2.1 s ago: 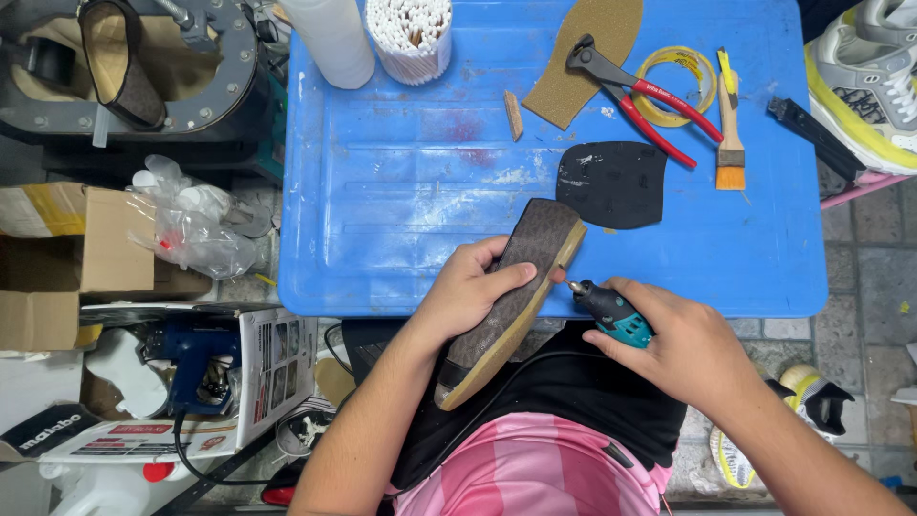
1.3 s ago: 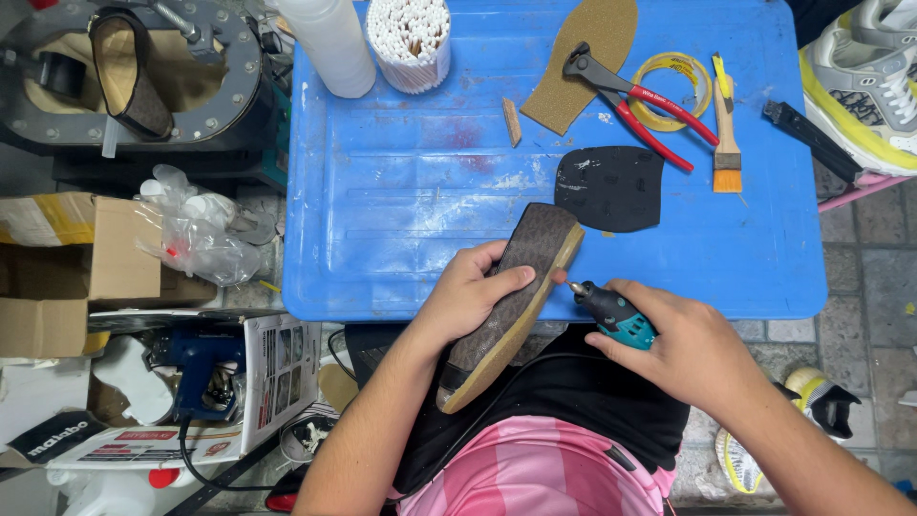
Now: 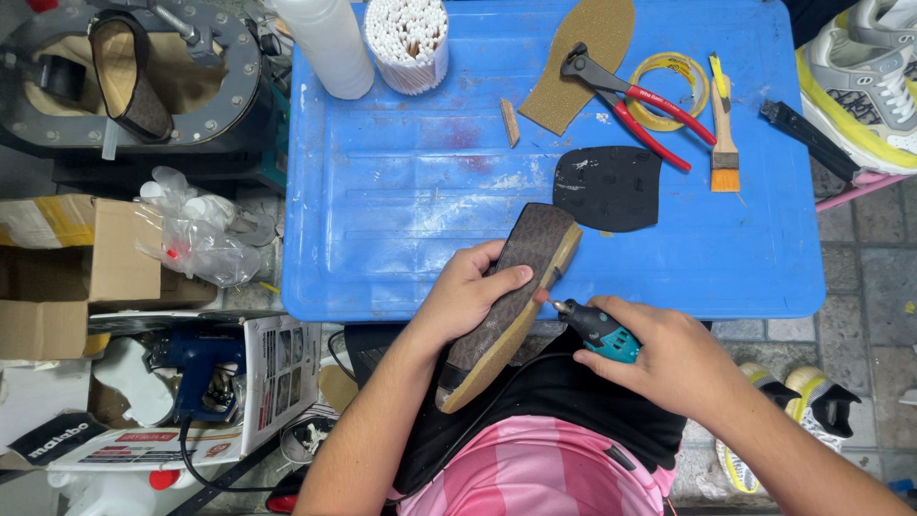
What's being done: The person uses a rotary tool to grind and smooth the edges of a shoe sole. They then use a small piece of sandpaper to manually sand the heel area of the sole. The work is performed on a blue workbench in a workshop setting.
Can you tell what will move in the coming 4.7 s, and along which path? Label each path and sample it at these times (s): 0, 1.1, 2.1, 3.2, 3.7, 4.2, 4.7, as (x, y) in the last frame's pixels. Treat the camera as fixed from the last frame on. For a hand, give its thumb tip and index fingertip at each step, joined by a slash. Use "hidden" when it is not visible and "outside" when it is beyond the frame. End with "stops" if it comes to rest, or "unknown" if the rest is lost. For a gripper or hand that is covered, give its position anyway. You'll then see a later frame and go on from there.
teal and black rotary tool: (600, 333) (612, 316) (601, 334) (594, 343) (596, 343) (612, 315) (605, 327)
right hand: (575, 360)/(587, 301) (585, 344)/(598, 287) (574, 364)/(588, 307) (567, 371)/(573, 314) (569, 374)/(578, 317) (586, 344)/(599, 287) (580, 355)/(592, 298)

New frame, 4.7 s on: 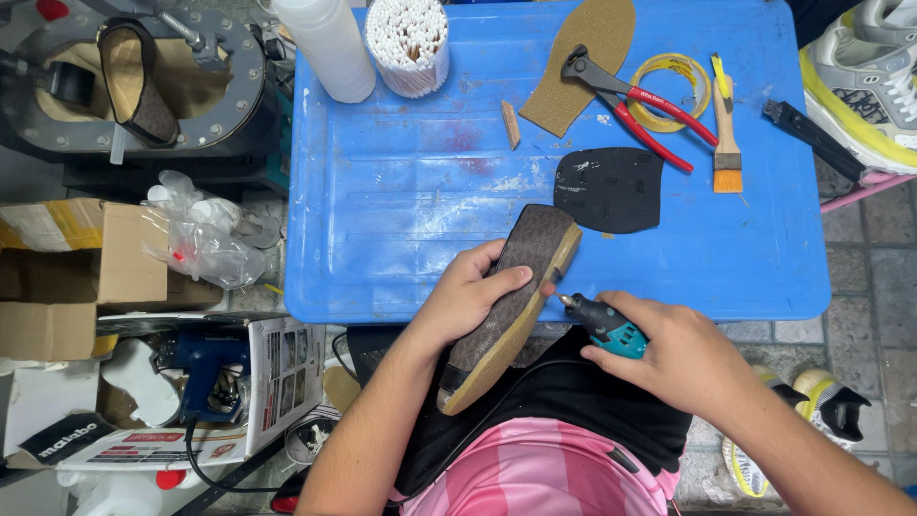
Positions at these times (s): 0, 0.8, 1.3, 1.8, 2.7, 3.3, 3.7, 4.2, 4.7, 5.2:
brown patterned flat shoe with tan sole: (510, 307) (509, 306) (509, 304) (516, 305) (517, 305) (516, 306) (517, 305) (531, 275) (508, 207) (501, 249)
teal and black rotary tool: (608, 327) (606, 327) (600, 339) (615, 318) (603, 337) (610, 327) (608, 332) (638, 325) (649, 292) (602, 273)
left hand: (529, 271)/(543, 261) (528, 271)/(543, 260) (528, 267)/(539, 258) (530, 266)/(542, 252) (528, 265)/(535, 256) (529, 265)/(538, 250) (529, 265)/(536, 254) (533, 254)/(541, 219) (527, 218)/(517, 153) (504, 238)/(508, 202)
right hand: (581, 355)/(594, 298) (579, 356)/(592, 298) (571, 371)/(581, 312) (588, 348)/(599, 291) (578, 371)/(585, 309) (582, 357)/(592, 304) (578, 363)/(592, 311) (605, 354)/(619, 290) (623, 321)/(633, 260) (571, 307)/(580, 240)

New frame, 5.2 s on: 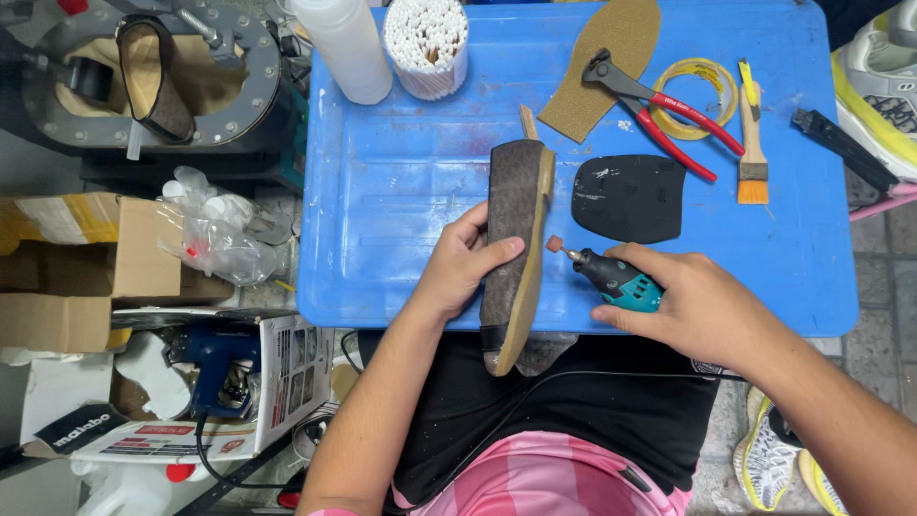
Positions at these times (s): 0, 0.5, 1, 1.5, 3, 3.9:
brown patterned flat shoe with tan sole: (516, 254) (516, 257) (516, 258) (518, 259) (550, 230) (548, 230)
teal and black rotary tool: (620, 282) (608, 280) (605, 296) (607, 291) (641, 287) (633, 303)
left hand: (519, 243)/(524, 206) (521, 244)/(531, 207) (520, 243)/(529, 208) (521, 243)/(530, 209) (548, 249)/(563, 223) (548, 243)/(559, 217)
right hand: (587, 317)/(598, 247) (581, 318)/(592, 254) (581, 333)/(587, 277) (577, 325)/(587, 270) (620, 315)/(627, 252) (613, 332)/(620, 270)

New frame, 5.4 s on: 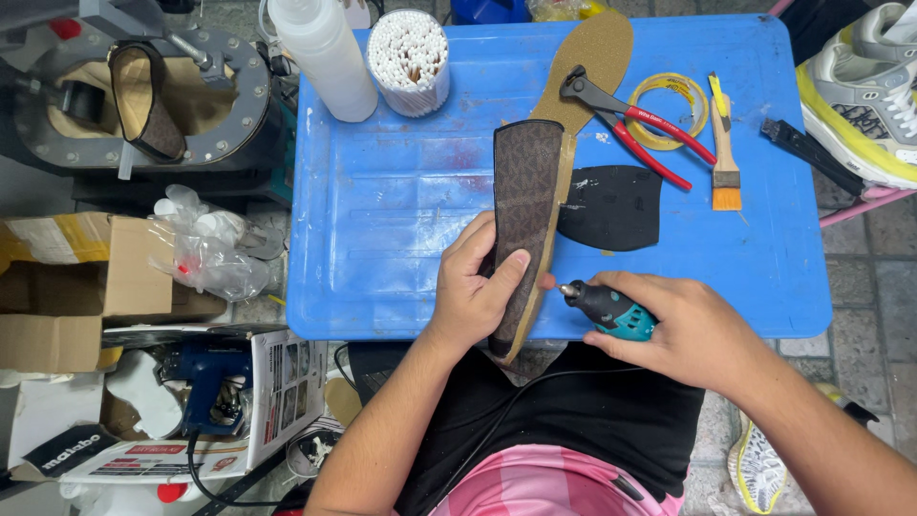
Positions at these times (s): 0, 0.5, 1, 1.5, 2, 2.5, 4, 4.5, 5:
teal and black rotary tool: (613, 311) (608, 318) (626, 293) (618, 316) (607, 336) (614, 319) (618, 321) (614, 325) (607, 344)
right hand: (593, 343)/(595, 284) (587, 350)/(591, 288) (604, 326)/(611, 262) (596, 349)/(600, 284) (589, 368)/(583, 302) (595, 352)/(593, 284) (593, 355)/(597, 285) (589, 358)/(593, 291) (587, 379)/(585, 312)

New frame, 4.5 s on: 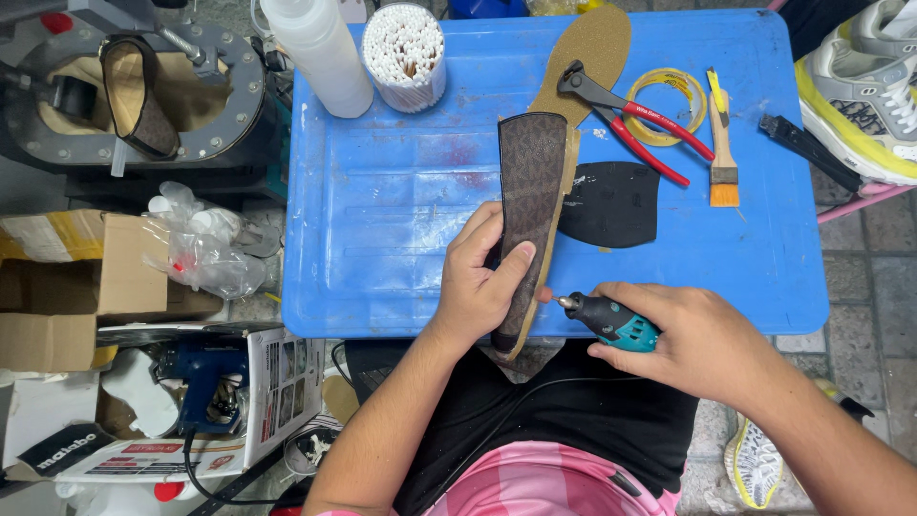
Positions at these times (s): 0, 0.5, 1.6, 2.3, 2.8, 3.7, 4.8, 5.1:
brown patterned flat shoe with tan sole: (532, 232) (531, 232) (533, 231) (533, 230) (531, 229) (512, 219) (528, 226) (528, 225)
teal and black rotary tool: (615, 322) (608, 342) (618, 310) (614, 322) (645, 316) (615, 322) (603, 307) (602, 306)
left hand: (532, 246)/(541, 211) (531, 243)/(535, 206) (531, 241)/(542, 207) (532, 245)/(540, 213) (514, 236)/(519, 193) (517, 201)/(515, 168) (520, 239)/(536, 233) (520, 238)/(536, 234)
right hand: (590, 356)/(594, 288) (587, 377)/(585, 310) (593, 344)/(595, 279) (588, 359)/(589, 290) (618, 355)/(619, 286) (588, 359)/(594, 298) (578, 343)/(581, 283) (574, 340)/(581, 284)

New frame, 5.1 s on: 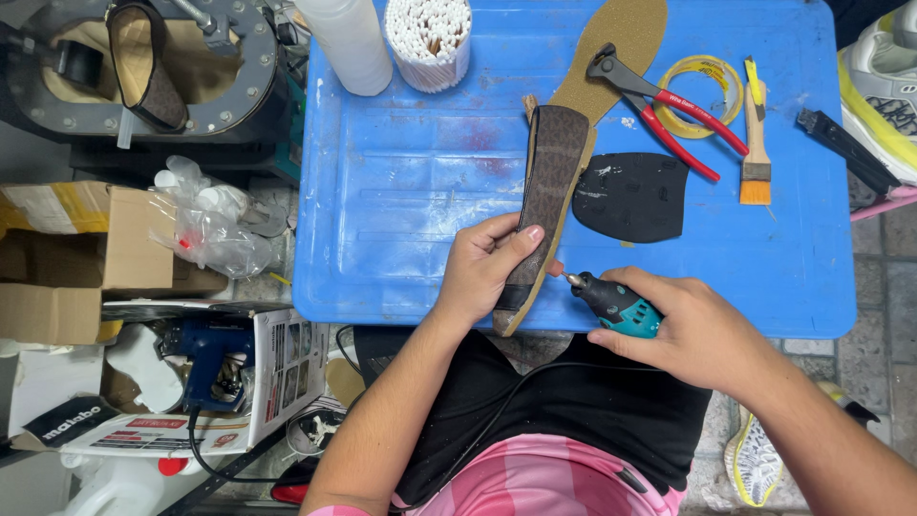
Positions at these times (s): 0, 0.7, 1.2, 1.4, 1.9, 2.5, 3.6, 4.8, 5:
teal and black rotary tool: (619, 305) (620, 303) (604, 324) (597, 337) (603, 325) (597, 336) (601, 330) (601, 331) (613, 315)
right hand: (588, 340)/(597, 281) (590, 337)/(600, 276) (583, 359)/(581, 297) (579, 374)/(574, 308) (583, 360)/(582, 296) (577, 370)/(575, 302) (579, 366)/(576, 301) (578, 365)/(578, 300) (581, 351)/(589, 291)

